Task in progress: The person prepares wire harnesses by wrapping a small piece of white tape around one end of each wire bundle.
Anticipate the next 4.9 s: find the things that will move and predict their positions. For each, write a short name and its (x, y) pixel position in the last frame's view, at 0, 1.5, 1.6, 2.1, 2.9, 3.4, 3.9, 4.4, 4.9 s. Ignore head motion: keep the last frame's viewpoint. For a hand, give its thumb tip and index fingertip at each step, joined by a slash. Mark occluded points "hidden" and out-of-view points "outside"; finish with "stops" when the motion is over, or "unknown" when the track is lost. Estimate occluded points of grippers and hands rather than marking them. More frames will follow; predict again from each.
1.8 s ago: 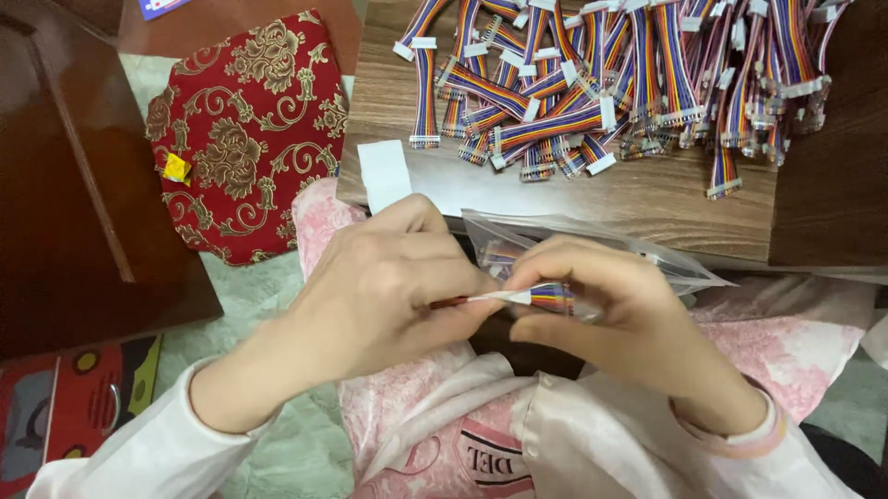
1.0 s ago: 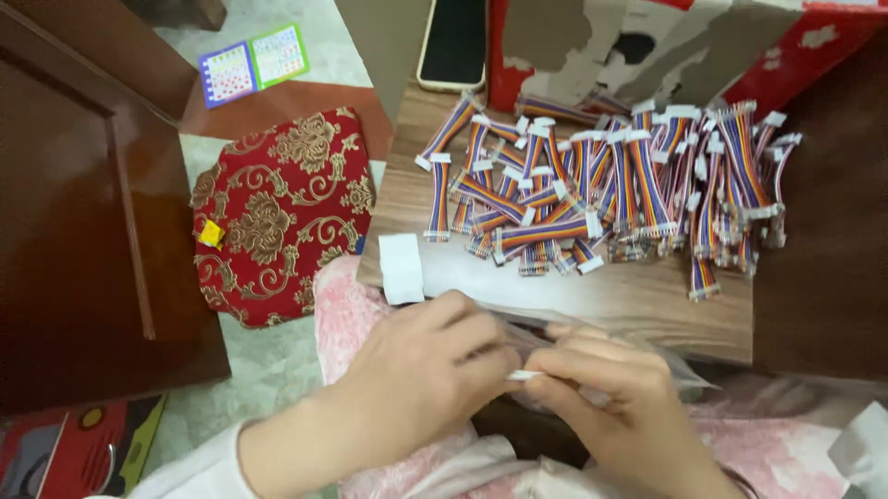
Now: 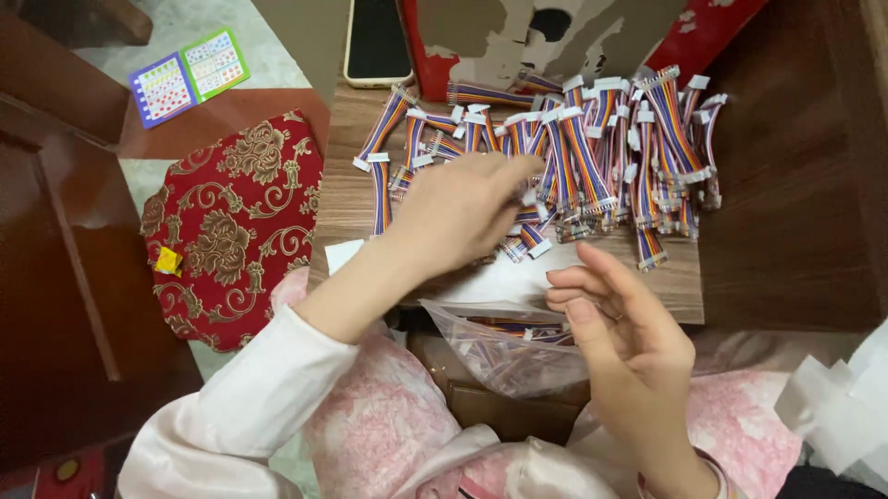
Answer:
rainbow ribbon wire harness: (524, 202) (452, 290) (463, 288) (432, 356) (353, 341) (371, 326) stops
left hand: (506, 202)/(530, 163) (431, 278)/(434, 238) (417, 283)/(435, 219) (426, 366)/(433, 356) (324, 269)/(329, 261) (341, 266)/(342, 261) (371, 261)/(365, 256) (364, 245)/(361, 251) (362, 262)/(353, 255)
right hand: (570, 312)/(583, 248) (489, 315)/(481, 320) (495, 313)/(486, 320) (453, 374)/(437, 378) (376, 346)/(366, 333) (395, 325)/(389, 321) (400, 326)/(387, 319) (390, 318)/(387, 316) (387, 317)/(392, 319)

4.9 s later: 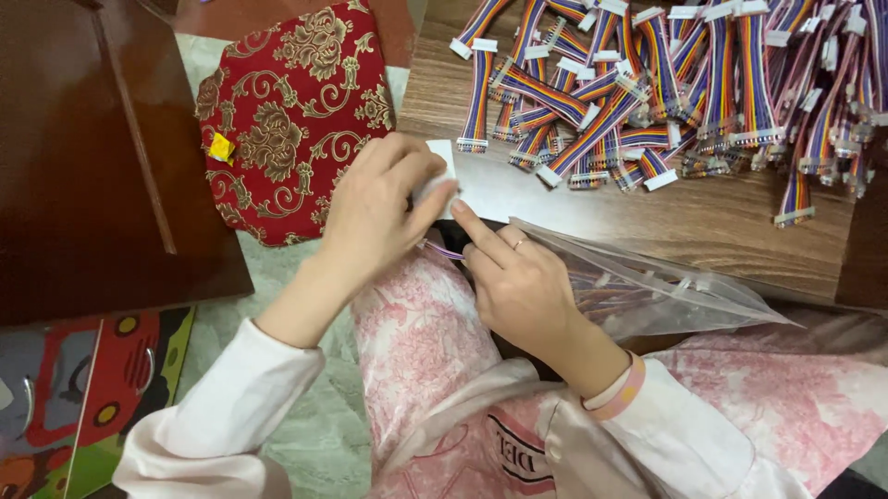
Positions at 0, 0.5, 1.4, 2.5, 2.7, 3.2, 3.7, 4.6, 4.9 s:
rainbow ribbon wire harness: (454, 255) (455, 256) (564, 219) (533, 231) (532, 235) (510, 277) (528, 308) (571, 313) hidden
piece of white tape: (441, 180) (434, 173) (514, 193) (518, 248) (517, 247) (526, 254) (531, 307) (571, 313) hidden
left hand: (446, 183)/(437, 174) (425, 131)/(413, 134) (509, 220)/(505, 199) (528, 249)/(508, 254) (528, 259)/(508, 259) (494, 323)/(523, 282) (528, 346)/(515, 331) (552, 310)/(555, 295) outside
right hand: (467, 249)/(470, 251) (465, 251)/(470, 251) (573, 239)/(554, 243) (551, 277)/(533, 241) (556, 273)/(559, 252) (544, 304)/(549, 291) (552, 323)/(549, 303) (589, 324)/(588, 290) (679, 295)/(729, 223)

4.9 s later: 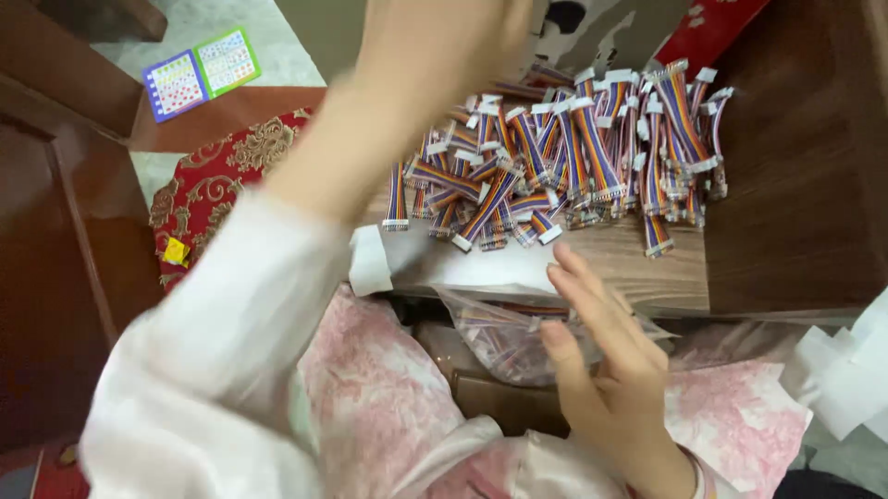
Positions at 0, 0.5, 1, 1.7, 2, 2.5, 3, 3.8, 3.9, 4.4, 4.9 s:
rainbow ribbon wire harness: (487, 207) (491, 207) (451, 317) (419, 320) (353, 227) (347, 228) (344, 229) (350, 225) (362, 215) (427, 263) (415, 288)
piece of white tape: hidden hidden hidden hidden hidden hidden hidden (388, 331) (351, 283) (375, 309) (399, 306)
left hand: (515, 14)/(507, 13) (452, 232)/(450, 221) (427, 274)/(441, 236) (373, 326)/(379, 317) (321, 264)/(315, 259) (334, 257)/(328, 258) (342, 266)/(335, 268) (367, 329)/(378, 321) (348, 301)/(337, 289) (374, 308)/(313, 238) (404, 315)/(394, 309)
right hand: (543, 326)/(558, 266) (530, 311)/(528, 261) (477, 316)/(467, 289) (429, 340)/(416, 349) (367, 245)/(354, 250) (361, 236)/(357, 252) (359, 237)/(354, 252) (364, 236)/(358, 246) (368, 232)/(362, 241) (435, 274)/(421, 284) (427, 316)/(414, 291)

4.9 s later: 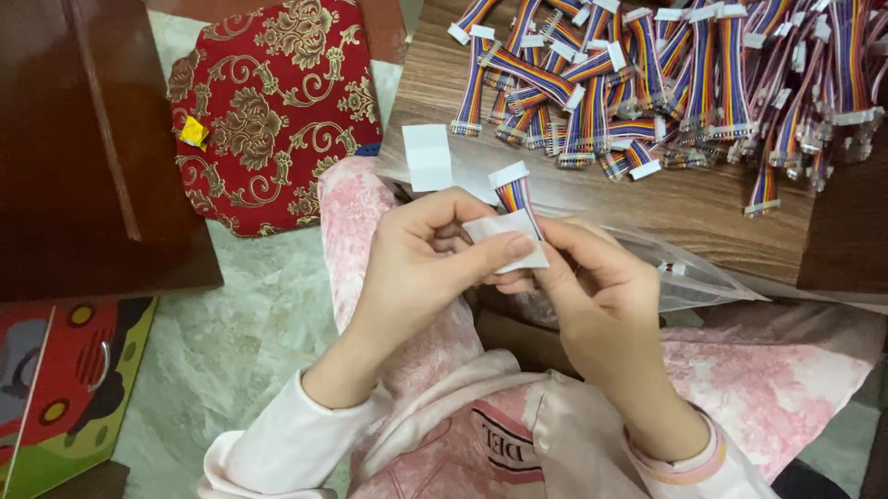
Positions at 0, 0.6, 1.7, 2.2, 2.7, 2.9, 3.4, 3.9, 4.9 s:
rainbow ribbon wire harness: (524, 222) (512, 229) (529, 302) (539, 287) (529, 295) (533, 298) (677, 38) hidden hidden
rainbow ribbon wire harness: (531, 75) (531, 75) (531, 75) (531, 75) (531, 75) (531, 75) (578, 70) (627, 66) (650, 231)
piece of white tape: (506, 240) (494, 231) (522, 293) (536, 283) (526, 293) (531, 298) hidden hidden hidden
left hand: (516, 254)/(503, 244) (522, 245)/(501, 243) (502, 321)/(504, 314) (517, 305)/(515, 293) (518, 300)/(522, 287) (515, 309)/(522, 288) (612, 89)/(658, 54) (631, 44)/(619, 30) (605, 198)/(652, 123)
right hand: (534, 258)/(523, 225) (540, 272)/(545, 256) (541, 325)/(527, 276) (555, 305)/(549, 286) (540, 322)/(538, 291) (554, 314)/(542, 296) (628, 316)/(683, 236) (649, 304)/(701, 232) (643, 255)/(638, 251)

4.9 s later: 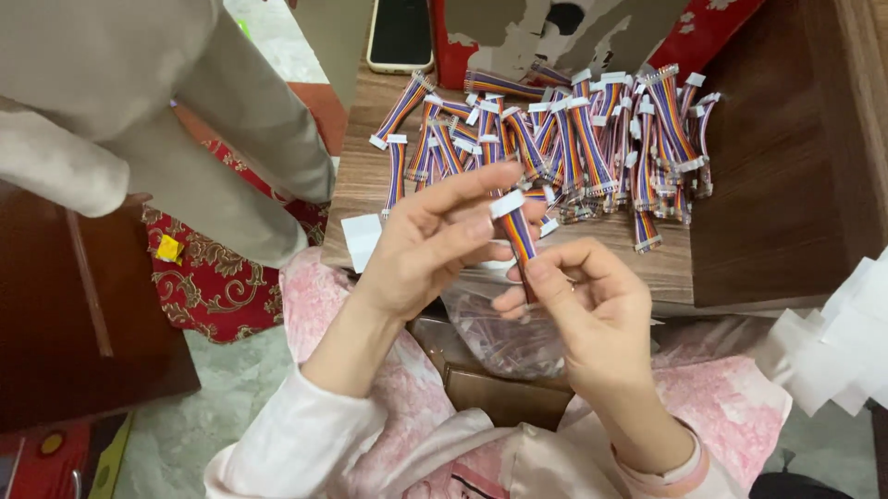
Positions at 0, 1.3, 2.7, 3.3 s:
rainbow ribbon wire harness: (523, 249) (360, 210) (365, 200) (467, 244)
piece of white tape: hidden hidden (404, 280) (427, 279)
left hand: (490, 231)/(514, 173) (350, 231)/(345, 234) (403, 294)/(395, 283) (431, 286)/(367, 215)
right hand: (534, 272)/(532, 270) (378, 221)/(374, 231) (381, 213)/(379, 223) (482, 261)/(466, 264)

